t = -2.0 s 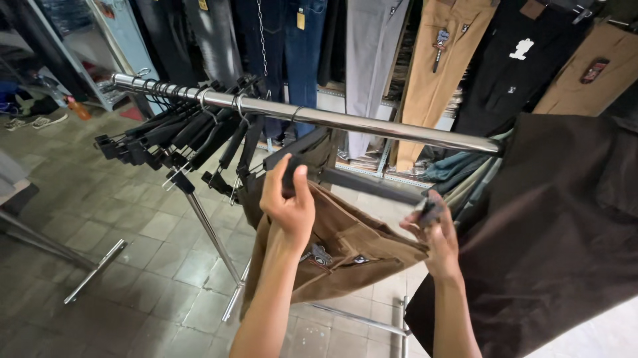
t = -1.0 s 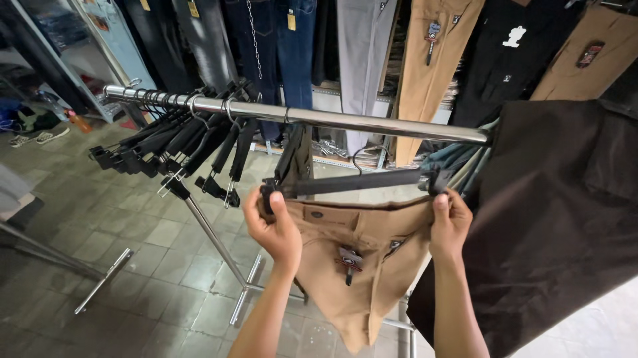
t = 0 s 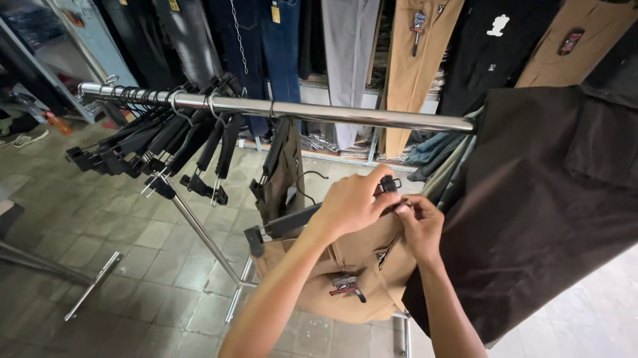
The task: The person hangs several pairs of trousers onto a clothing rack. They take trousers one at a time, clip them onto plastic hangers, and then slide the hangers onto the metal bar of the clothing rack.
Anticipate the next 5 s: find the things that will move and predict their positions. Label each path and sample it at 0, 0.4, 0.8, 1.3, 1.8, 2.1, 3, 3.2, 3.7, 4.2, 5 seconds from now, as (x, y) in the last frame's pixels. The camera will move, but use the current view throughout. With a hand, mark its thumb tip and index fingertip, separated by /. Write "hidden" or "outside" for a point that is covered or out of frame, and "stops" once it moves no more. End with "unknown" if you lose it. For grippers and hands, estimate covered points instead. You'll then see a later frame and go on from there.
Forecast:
tan trousers: (349, 273) (345, 285) (344, 269) (344, 271) (346, 274) (341, 268) (335, 277) (337, 275) (347, 271) (348, 272) (346, 280)
black clip hanger: (314, 214) (321, 227) (304, 216) (309, 213) (317, 214) (315, 212) (316, 211) (316, 211) (322, 218) (327, 214) (320, 223)
left hand: (397, 202)/(390, 178) (379, 227)/(387, 190) (380, 195)/(382, 174) (379, 183)/(381, 173) (388, 180)/(388, 180) (390, 183)/(388, 184) (391, 190)/(392, 184) (386, 190)/(382, 173) (389, 203)/(384, 197) (390, 199)/(397, 192) (405, 200)/(394, 195)
right hand: (399, 205)/(400, 199) (390, 212)/(394, 203) (398, 210)/(395, 205) (400, 207)/(396, 202) (404, 204)/(399, 201) (399, 204)/(398, 200) (396, 202)/(397, 192) (402, 202)/(403, 192) (409, 205)/(413, 197) (417, 206)/(415, 196) (413, 203)/(412, 199)

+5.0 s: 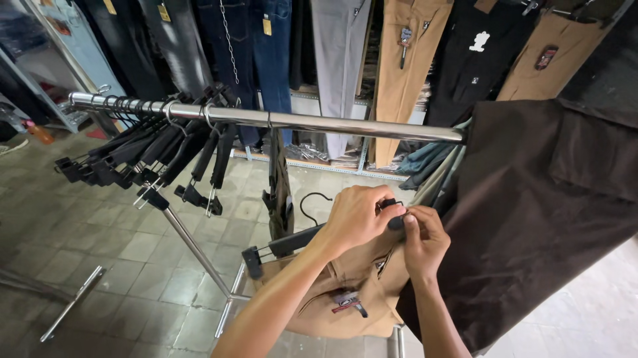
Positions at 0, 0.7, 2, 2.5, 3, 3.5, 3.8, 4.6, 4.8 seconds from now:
tan trousers: (344, 290) (345, 283) (349, 286) (352, 299) (341, 286) outside (324, 262) (313, 238) (302, 243)
black clip hanger: (317, 234) (328, 224) (329, 223) (341, 233) (360, 230) (338, 223) (360, 219) (310, 168) (297, 166)
olive green trousers on hanger: (279, 194) (279, 194) (279, 194) (279, 194) (279, 194) (279, 194) (279, 194) (239, 210) (239, 200)
left hand: (401, 209)/(390, 205) (392, 224)/(388, 219) (402, 230)/(395, 224) (421, 234)/(427, 225) (286, 264)/(299, 243) (328, 264)/(333, 248) (330, 317)/(333, 262) (259, 204)/(256, 198) (266, 199)/(255, 197)
right hand: (408, 213)/(407, 208) (434, 213)/(402, 211) (433, 225)/(411, 224) (445, 228)/(432, 216) (455, 205)/(441, 192) (384, 208)/(369, 217) (370, 212)/(377, 218) (308, 153)/(309, 151) (299, 159)/(301, 158)

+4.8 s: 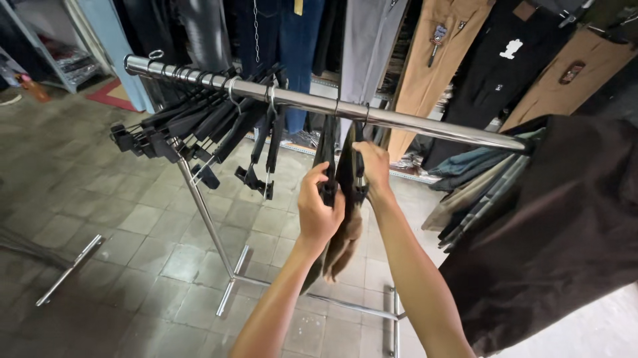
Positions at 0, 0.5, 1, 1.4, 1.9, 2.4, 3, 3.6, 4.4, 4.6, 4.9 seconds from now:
tan trousers: (346, 231) (339, 220) (337, 214) (342, 208) (342, 213) (342, 207) (346, 223) (339, 201) (339, 206) (342, 204) (346, 206)
olive green trousers on hanger: (324, 184) (330, 182) (322, 193) (320, 190) (318, 200) (309, 200) (340, 203) stops
left hand: (336, 185)/(327, 181) (331, 183)/(322, 175) (314, 215)/(304, 201) (316, 233)/(302, 213) (313, 233)/(309, 227) (317, 247)/(304, 230) (360, 273)/(340, 257) (349, 256)/(336, 247) (327, 213)/(325, 199) (323, 214)/(321, 200) (328, 220)/(330, 210)
right hand: (353, 147)/(353, 146) (351, 144)/(353, 140) (364, 178)/(360, 170) (338, 239)/(344, 211) (347, 245)/(349, 238) (341, 249)/(353, 234) (368, 263)/(362, 257) (344, 210)/(356, 192) (332, 204)/(334, 205) (361, 182)/(360, 190) (367, 166)/(366, 171)

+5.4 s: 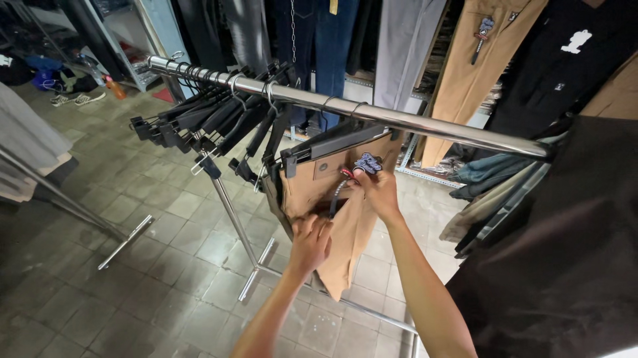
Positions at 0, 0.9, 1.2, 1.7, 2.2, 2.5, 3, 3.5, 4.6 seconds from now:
tan trousers: (339, 214) (335, 211) (334, 211) (333, 210) (334, 203) (339, 196) (349, 200) stops
dark brown cargo trousers: (568, 259) (568, 259) (568, 259) (568, 259) (568, 259) (568, 259) (568, 259) (568, 259) outside
left hand: (326, 232)/(332, 223) (328, 227)/(332, 218) (330, 229)/(335, 218) (330, 229)/(335, 218) (341, 241)/(344, 231) (348, 244)/(354, 237) (452, 263)/(461, 248) (557, 246)/(552, 221) outside
right hand: (351, 171)/(351, 168) (345, 202)/(344, 191) (349, 201)/(346, 194) (343, 202)/(345, 189) (336, 203)/(347, 197) (346, 210)/(352, 200) (470, 246)/(472, 244) outside outside

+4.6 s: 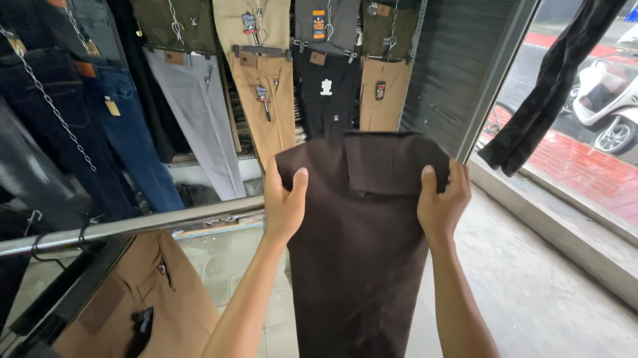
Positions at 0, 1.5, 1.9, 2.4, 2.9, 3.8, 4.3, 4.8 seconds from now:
dark brown cargo trousers: (359, 239) (343, 251) (326, 253) (318, 246) (285, 274) outside outside outside
left hand: (301, 170)/(295, 153) (265, 212)/(251, 209) (277, 193)/(266, 178) (261, 209)/(265, 182) (227, 246)/(226, 224) (85, 355)/outside (73, 351)/(23, 350) (223, 326)/(230, 312)
right hand: (433, 171)/(437, 169) (445, 212)/(443, 216) (445, 180)/(454, 170) (439, 200)/(440, 176) (390, 233)/(393, 217) (304, 268)/(313, 263) (304, 293)/(325, 278) (257, 335)/(258, 315)

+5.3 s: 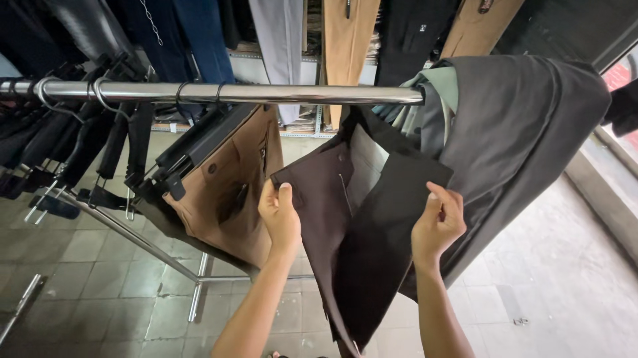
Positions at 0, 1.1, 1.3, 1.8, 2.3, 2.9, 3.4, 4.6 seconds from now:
dark brown cargo trousers: (359, 229) (361, 238) (365, 242) (347, 221) (330, 205) (273, 253) (192, 295) (185, 295)
left hand: (288, 188)/(291, 180) (317, 145)/(314, 138) (322, 146)/(320, 148) (293, 142)/(290, 152) (246, 135)/(250, 150) (217, 231)/(229, 228) (163, 265)/(181, 266) (110, 265)/(127, 258)
right hand: (435, 194)/(428, 187) (451, 205)/(431, 210) (450, 203)/(436, 209) (458, 193)/(456, 200) (439, 162)/(443, 166) (337, 169)/(347, 155) (118, 213)/(111, 187) (92, 192)/(98, 178)

